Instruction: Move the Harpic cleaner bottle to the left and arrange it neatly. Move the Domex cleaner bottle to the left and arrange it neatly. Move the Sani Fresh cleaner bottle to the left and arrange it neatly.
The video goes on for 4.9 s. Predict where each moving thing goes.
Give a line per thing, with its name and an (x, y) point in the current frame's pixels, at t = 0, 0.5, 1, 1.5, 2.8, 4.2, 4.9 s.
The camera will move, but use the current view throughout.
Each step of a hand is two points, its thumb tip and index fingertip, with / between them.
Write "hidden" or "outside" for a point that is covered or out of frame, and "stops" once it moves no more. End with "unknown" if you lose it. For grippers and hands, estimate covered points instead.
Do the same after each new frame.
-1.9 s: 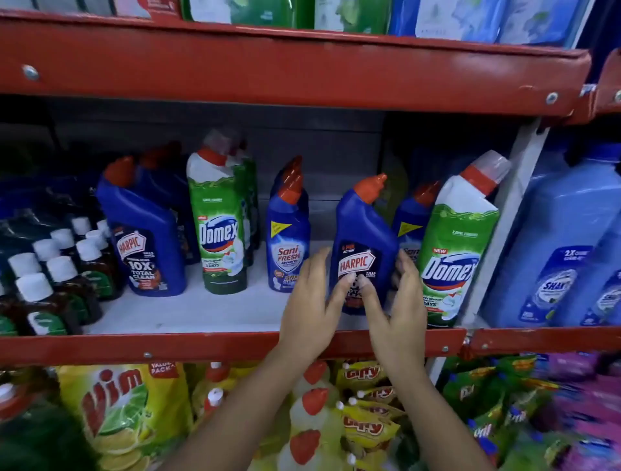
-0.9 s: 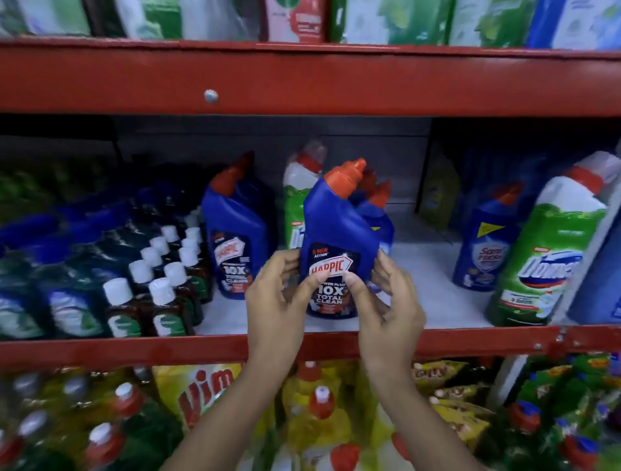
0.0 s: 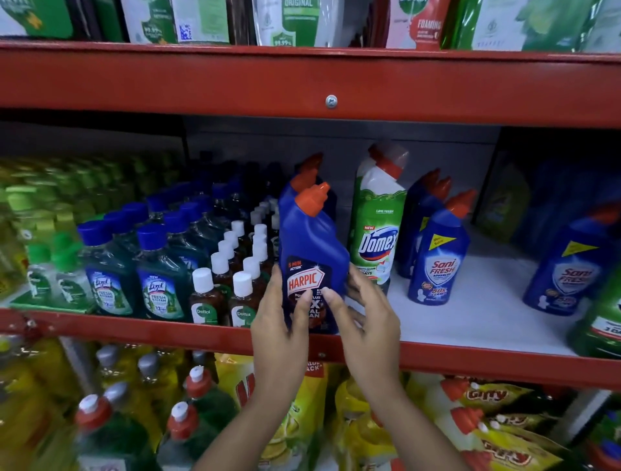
green and white Domex cleaner bottle: (607, 309) (607, 309) (607, 309) outside (396, 249) stops
small blue Sani Fresh cleaner bottle: (572, 264) (572, 264) (572, 264) (572, 264) (572, 264) (578, 260) (510, 280)
left hand: (309, 289)/(284, 255) (463, 343)/(453, 292) outside/(608, 274) outside/(602, 274) (386, 286)/(373, 255) (577, 266)/(556, 250) (517, 288)/(506, 261)
right hand: (326, 291)/(345, 259) (485, 340)/(521, 294) outside outside (401, 288)/(415, 264) (597, 264)/(602, 259) (543, 290)/(531, 276)

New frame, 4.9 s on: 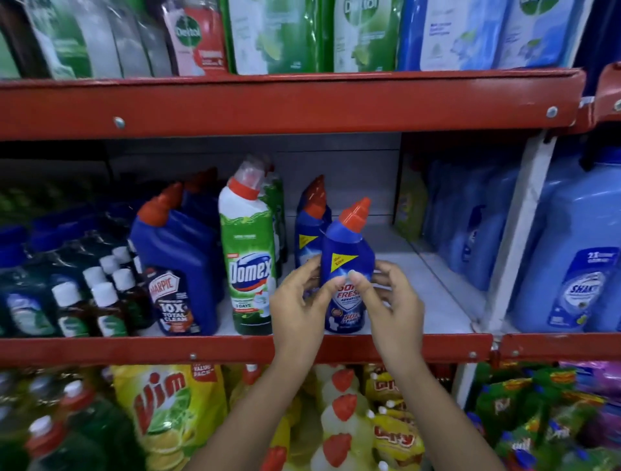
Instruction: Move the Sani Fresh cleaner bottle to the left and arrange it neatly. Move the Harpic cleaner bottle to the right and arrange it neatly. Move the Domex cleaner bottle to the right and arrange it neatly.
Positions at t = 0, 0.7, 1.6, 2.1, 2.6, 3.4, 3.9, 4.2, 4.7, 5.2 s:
small blue Sani Fresh cleaner bottle: (346, 270) (325, 274) stops
left hand: (343, 276)/(335, 253) (317, 288)/(303, 258) (169, 322)/(149, 290) (165, 325)/(151, 287) (171, 324)/(147, 283) (199, 323)/(196, 279) (231, 333)/(236, 281) (230, 331)/(235, 280) (237, 328)/(234, 277) (298, 326)/(296, 279)
right hand: (357, 275)/(362, 265) (328, 283)/(341, 266) (184, 312)/(204, 281) (185, 315)/(200, 290) (175, 312)/(198, 286) (245, 303)/(258, 282) (248, 321)/(260, 283) (248, 321)/(262, 282) (241, 319)/(257, 282) (337, 305)/(360, 278)

